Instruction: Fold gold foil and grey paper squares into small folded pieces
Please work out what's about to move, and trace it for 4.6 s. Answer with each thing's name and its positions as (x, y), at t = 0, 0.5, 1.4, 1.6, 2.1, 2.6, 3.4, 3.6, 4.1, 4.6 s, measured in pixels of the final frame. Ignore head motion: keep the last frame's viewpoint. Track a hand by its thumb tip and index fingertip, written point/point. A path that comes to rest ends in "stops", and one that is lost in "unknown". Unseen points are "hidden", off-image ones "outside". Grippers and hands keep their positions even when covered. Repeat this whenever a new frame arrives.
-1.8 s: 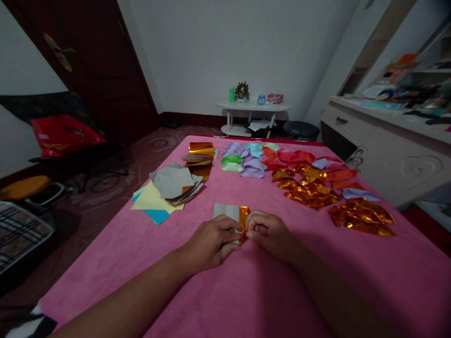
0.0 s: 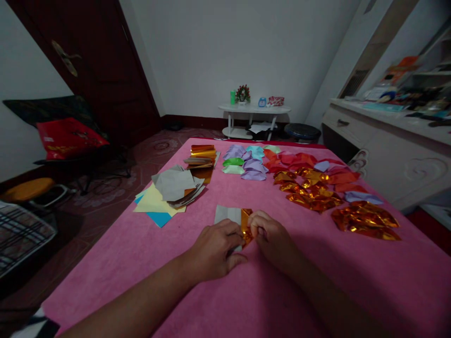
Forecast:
gold foil sheet with grey backing: (236, 219) (245, 220) (245, 219) (246, 219) (247, 222) stops
left hand: (249, 261)/(244, 250) (245, 243)/(246, 244) (238, 231)/(235, 209) (237, 232)/(228, 198) (240, 231)/(240, 230) (240, 232)/(242, 228) (242, 232)/(244, 209) (242, 232)/(244, 208) (242, 232)/(244, 212) (241, 231)/(243, 212)
right hand: (262, 236)/(260, 239) (262, 217)/(259, 212) (261, 225)/(260, 203) (260, 225)/(261, 202) (263, 225)/(264, 215) (267, 224)/(265, 216) (263, 224)/(264, 199) stops

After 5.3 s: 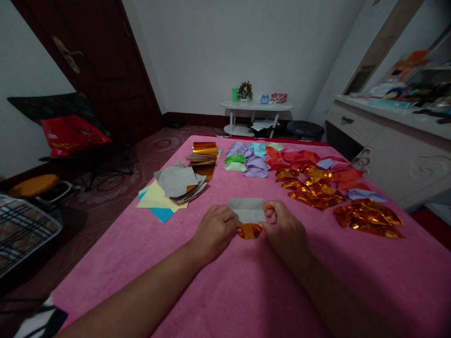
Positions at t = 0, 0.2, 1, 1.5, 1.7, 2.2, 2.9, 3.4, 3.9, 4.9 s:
gold foil sheet with grey backing: (248, 217) (246, 217) (248, 218) (248, 219) (249, 218) (248, 211) (248, 215) (236, 224) (243, 235) (248, 234)
left hand: (241, 228)/(239, 229) (246, 244)/(243, 222) (245, 239)/(243, 219) (241, 234)/(246, 233) (242, 229)/(242, 224) (242, 229)/(243, 223) (237, 211)/(236, 216) (232, 204)/(228, 216) (244, 207)/(252, 216) (236, 219)/(241, 219)
right hand: (267, 221)/(265, 212) (261, 226)/(257, 220) (264, 231)/(259, 226) (262, 232)/(259, 233) (261, 236)/(258, 233) (260, 224)/(256, 228) (261, 211)/(264, 221) (256, 215)/(251, 208) (257, 216)/(270, 231) (256, 218)/(257, 218)

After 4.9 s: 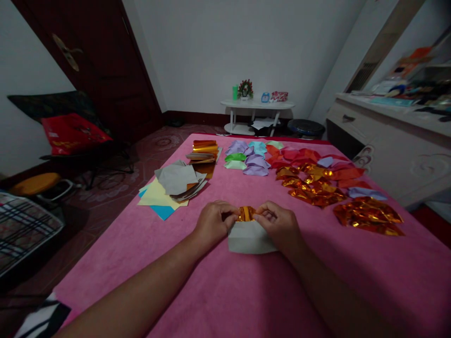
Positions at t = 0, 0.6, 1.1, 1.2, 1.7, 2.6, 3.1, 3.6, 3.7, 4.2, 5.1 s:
left hand: (237, 217)/(241, 216) (222, 234)/(244, 226) (228, 243)/(248, 223) (228, 244)/(250, 220) (238, 238)/(241, 219) (242, 226)/(244, 222) (237, 218)/(241, 208) (239, 213)/(243, 209) (239, 211)/(242, 212) (241, 215)/(240, 210) (235, 206)/(232, 195)
right hand: (256, 216)/(257, 216) (276, 244)/(257, 230) (267, 246)/(255, 232) (267, 247)/(253, 229) (273, 255)/(253, 213) (268, 207)/(263, 223) (267, 212)/(260, 203) (261, 210)/(258, 208) (261, 209)/(260, 211) (264, 205)/(264, 208) (256, 214)/(254, 205)

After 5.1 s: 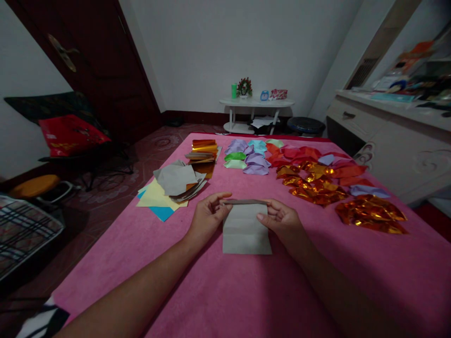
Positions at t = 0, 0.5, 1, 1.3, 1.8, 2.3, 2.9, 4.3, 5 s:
gold foil sheet with grey backing: (247, 226) (248, 223) (254, 211) (256, 211) (247, 211) (242, 204) (245, 208) (247, 209) (247, 217)
left hand: (235, 206)/(232, 195) (232, 202)/(233, 199) (221, 193)/(225, 188) (223, 196)/(236, 205) (237, 210)/(235, 198) (233, 206)/(232, 198) (242, 219)/(241, 204) (240, 217)/(240, 206) (241, 214)/(239, 216)
right hand: (257, 214)/(255, 205) (261, 209)/(260, 198) (270, 208)/(269, 204) (277, 206)/(270, 214) (267, 210)/(261, 210) (265, 208)/(261, 197) (256, 219)/(255, 204) (259, 216)/(259, 205) (261, 212)/(261, 215)

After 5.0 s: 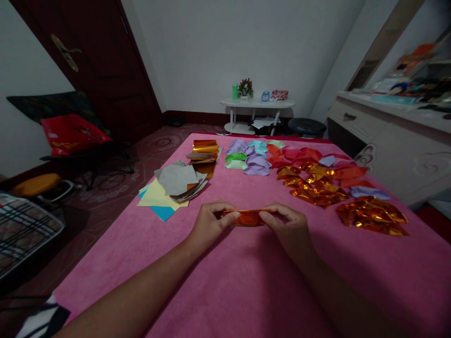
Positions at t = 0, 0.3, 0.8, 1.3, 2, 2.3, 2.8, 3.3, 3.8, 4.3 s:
gold foil sheet with grey backing: (248, 218) (252, 234) (250, 227) (242, 221) (242, 219) (243, 218) (242, 217) (240, 219) (238, 213) (241, 210)
left hand: (242, 214)/(240, 216) (248, 219)/(250, 221) (237, 210)/(240, 217) (231, 206)/(229, 211) (236, 216)/(233, 214) (233, 211)/(232, 213) (234, 210)/(235, 195) (229, 213)/(241, 208) (224, 232)/(235, 218) (230, 211)/(230, 210)
right hand: (262, 212)/(261, 215) (256, 217)/(258, 219) (262, 212)/(260, 220) (265, 211)/(261, 215) (257, 214)/(250, 215) (258, 207)/(254, 211) (256, 199)/(256, 204) (255, 211)/(246, 217) (257, 230)/(252, 226) (253, 210)/(256, 218)

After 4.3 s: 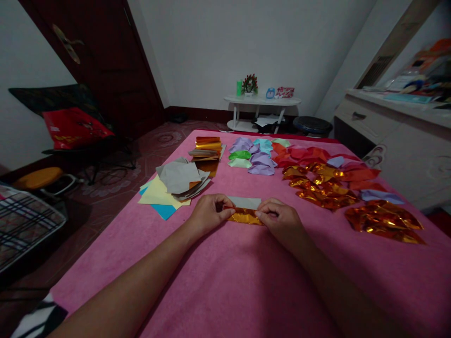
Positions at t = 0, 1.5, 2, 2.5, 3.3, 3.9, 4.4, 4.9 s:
gold foil sheet with grey backing: (245, 210) (249, 217) (248, 215) (244, 221) (243, 217) stops
left hand: (233, 211)/(233, 211) (237, 216)/(239, 230) (246, 218)/(247, 218) (239, 224)/(247, 222) (231, 226)/(240, 229) (232, 235)/(235, 237) (228, 233)/(230, 237) (223, 229)/(236, 230)
right hand: (258, 212)/(260, 220) (257, 212)/(258, 200) (256, 208)/(255, 198) (261, 233)/(249, 232) (244, 242)/(240, 232) (243, 230)/(241, 235) (243, 237)/(236, 236) (248, 238)/(243, 240)

